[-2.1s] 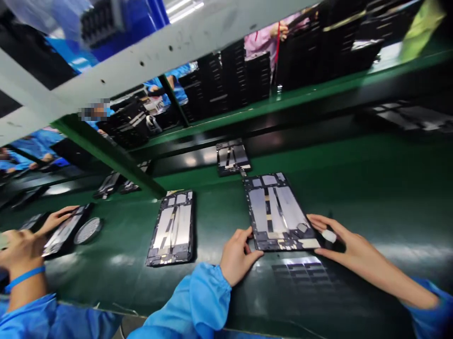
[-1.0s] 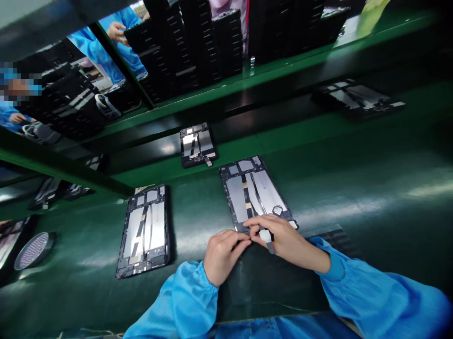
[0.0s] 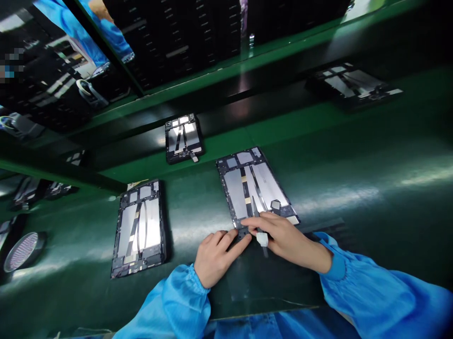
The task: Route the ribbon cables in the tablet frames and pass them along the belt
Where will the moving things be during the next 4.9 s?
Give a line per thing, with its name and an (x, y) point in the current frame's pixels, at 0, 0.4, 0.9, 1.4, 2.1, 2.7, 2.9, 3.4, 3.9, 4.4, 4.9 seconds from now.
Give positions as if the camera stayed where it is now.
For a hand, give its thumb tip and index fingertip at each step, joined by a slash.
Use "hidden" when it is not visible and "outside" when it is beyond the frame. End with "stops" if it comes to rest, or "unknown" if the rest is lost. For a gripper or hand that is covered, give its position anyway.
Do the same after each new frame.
black tweezers: (263, 243) (287, 235) (287, 235) (284, 237) (300, 237) (296, 235) (301, 238) (276, 243) (279, 207) (261, 203) (261, 203)
left hand: (234, 244)/(248, 234) (237, 244)/(247, 232) (237, 243)/(248, 232) (238, 244)/(248, 232) (238, 245)/(250, 236) (251, 260)/(261, 251) (254, 278)/(266, 269) (255, 284)/(261, 271) (246, 260)/(253, 252) (242, 247)/(248, 239) (242, 246)/(248, 238)
right hand: (263, 230)/(241, 223) (271, 232)/(259, 222) (267, 231)/(265, 233) (266, 235)/(262, 235) (279, 233)/(270, 231) (272, 237)/(269, 236) (281, 242)/(279, 247) (258, 250)/(265, 252) (261, 217)/(269, 218) (248, 214)/(255, 218) (248, 212)/(254, 217)

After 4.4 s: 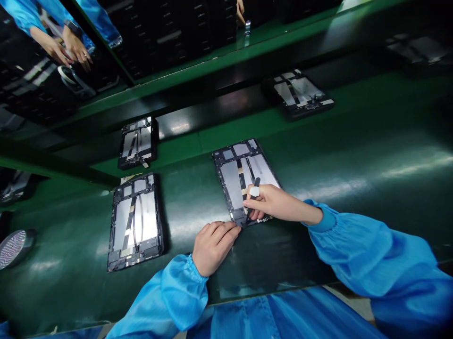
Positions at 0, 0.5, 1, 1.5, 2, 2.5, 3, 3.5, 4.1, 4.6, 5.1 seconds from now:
open tablet frame with ribbon cables: (248, 182) (248, 182) (248, 182) (248, 182) (248, 182) (248, 182) (225, 174) (171, 130) stops
open tablet frame with ribbon cables: (299, 93) (299, 93) (299, 93) (299, 93) (299, 93) (299, 93) (299, 93) (299, 93) (266, 146) (257, 196) (255, 191)
black tweezers: (253, 194) (253, 194) (259, 191) (273, 198) (272, 198) (273, 197) (281, 174) (295, 125) (292, 159) (305, 204) (272, 236)
left hand: (234, 235)/(240, 228) (234, 235)/(240, 227) (232, 235)/(244, 226) (233, 233)/(244, 226) (234, 232)/(246, 223) (242, 233)/(252, 221) (238, 202)/(242, 190) (225, 146)/(231, 131) (236, 177)/(229, 161) (237, 236)/(231, 213) (243, 229)/(243, 230)
right hand: (240, 205)/(247, 208) (240, 203)/(246, 208) (246, 201)/(251, 204) (258, 204)/(263, 208) (256, 206)/(262, 207) (258, 202)/(264, 207) (268, 170)/(257, 174) (293, 128)/(294, 112) (282, 165)/(279, 150) (291, 220)/(284, 196) (259, 228)/(249, 223)

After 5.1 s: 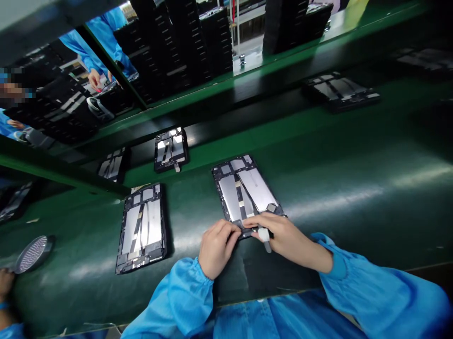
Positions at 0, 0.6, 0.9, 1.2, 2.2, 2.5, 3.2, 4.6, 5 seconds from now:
black tweezers: (265, 237) (257, 230) (257, 234) (254, 236) (277, 225) (273, 237) (272, 238) (278, 217) (251, 206)
left hand: (239, 232)/(239, 233) (240, 236)/(244, 233) (242, 240)/(242, 239) (237, 242)/(240, 237) (233, 246)/(243, 235) (234, 246)/(243, 234) (231, 247)/(240, 239) (238, 269)/(248, 260) (233, 248)/(237, 240)
right hand: (253, 231)/(243, 226) (249, 229)/(239, 220) (251, 231)/(238, 223) (252, 231)/(237, 223) (263, 226)/(247, 217) (260, 237)/(251, 233) (259, 238)/(250, 237) (256, 223)/(264, 226) (238, 218)/(245, 217)

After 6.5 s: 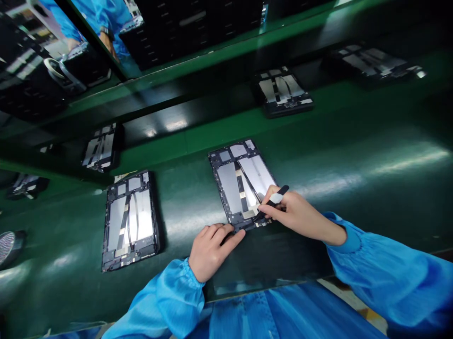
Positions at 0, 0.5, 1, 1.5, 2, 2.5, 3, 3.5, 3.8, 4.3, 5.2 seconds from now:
open tablet frame with ribbon cables: (244, 184) (244, 184) (244, 184) (247, 184) (185, 125) (162, 125) stops
open tablet frame with ribbon cables: (282, 90) (282, 90) (282, 90) (282, 90) (282, 90) (266, 87) (257, 156) (250, 190) (250, 190) (247, 187) (246, 186)
black tweezers: (273, 201) (272, 202) (272, 203) (289, 183) (285, 142) (280, 114) (291, 167) (303, 201) (320, 198) (264, 228) (259, 232)
left hand: (231, 239)/(243, 231) (231, 237)/(245, 229) (235, 238)/(246, 228) (239, 239)/(245, 229) (199, 150)/(198, 139) (233, 133)/(233, 115) (237, 196)/(228, 174) (233, 235)/(229, 210) (233, 234)/(230, 215) (239, 229)/(241, 230) (238, 238)/(240, 236)
right hand: (258, 206)/(265, 212) (257, 207)/(263, 213) (257, 207)/(263, 213) (275, 182)/(276, 188) (280, 137)/(275, 129) (277, 115)/(279, 105) (279, 178)/(274, 156) (285, 218)/(283, 192) (290, 211)/(290, 189) (248, 225)/(241, 221) (251, 227)/(238, 223)

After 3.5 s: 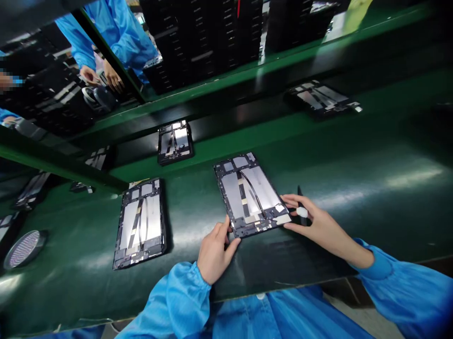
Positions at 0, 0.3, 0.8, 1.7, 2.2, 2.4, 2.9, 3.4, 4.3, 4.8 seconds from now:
black tweezers: (302, 207) (314, 202) (263, 230) (259, 234) (261, 235) (261, 235) (277, 236) (284, 235) (263, 244) (261, 207)
left hand: (235, 239)/(232, 215) (236, 237)/(233, 219) (241, 232)/(243, 233) (240, 241)/(242, 239) (233, 246)/(244, 236) (234, 245)/(245, 234) (236, 245)/(245, 233) (232, 247)/(243, 236) (242, 275)/(254, 269) (237, 254)/(243, 246)
right hand: (285, 223)/(283, 199) (287, 215)/(287, 195) (249, 228)/(242, 223) (252, 231)/(240, 225) (254, 230)/(240, 224) (255, 228)/(242, 221) (263, 234)/(256, 232) (267, 234)/(258, 232) (250, 249)/(255, 251) (246, 218)/(254, 220)

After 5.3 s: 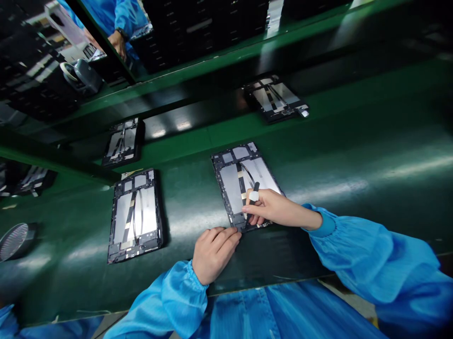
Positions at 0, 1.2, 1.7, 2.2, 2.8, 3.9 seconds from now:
open tablet frame with ribbon cables: (247, 185) (247, 185) (247, 185) (247, 185) (216, 183) (161, 127)
open tablet frame with ribbon cables: (274, 98) (274, 98) (274, 98) (274, 98) (274, 98) (250, 146)
black tweezers: (253, 199) (271, 201) (271, 202) (272, 202) (254, 175) (276, 156)
left hand: (236, 241)/(240, 234) (233, 239)/(244, 230) (233, 237)/(246, 228) (240, 233)/(252, 224) (237, 211)/(238, 196) (229, 182)/(220, 164)
right hand: (240, 212)/(246, 213) (256, 208)/(262, 213) (256, 210)/(262, 214) (257, 207)/(264, 214) (246, 170)/(237, 175) (270, 161)/(266, 151)

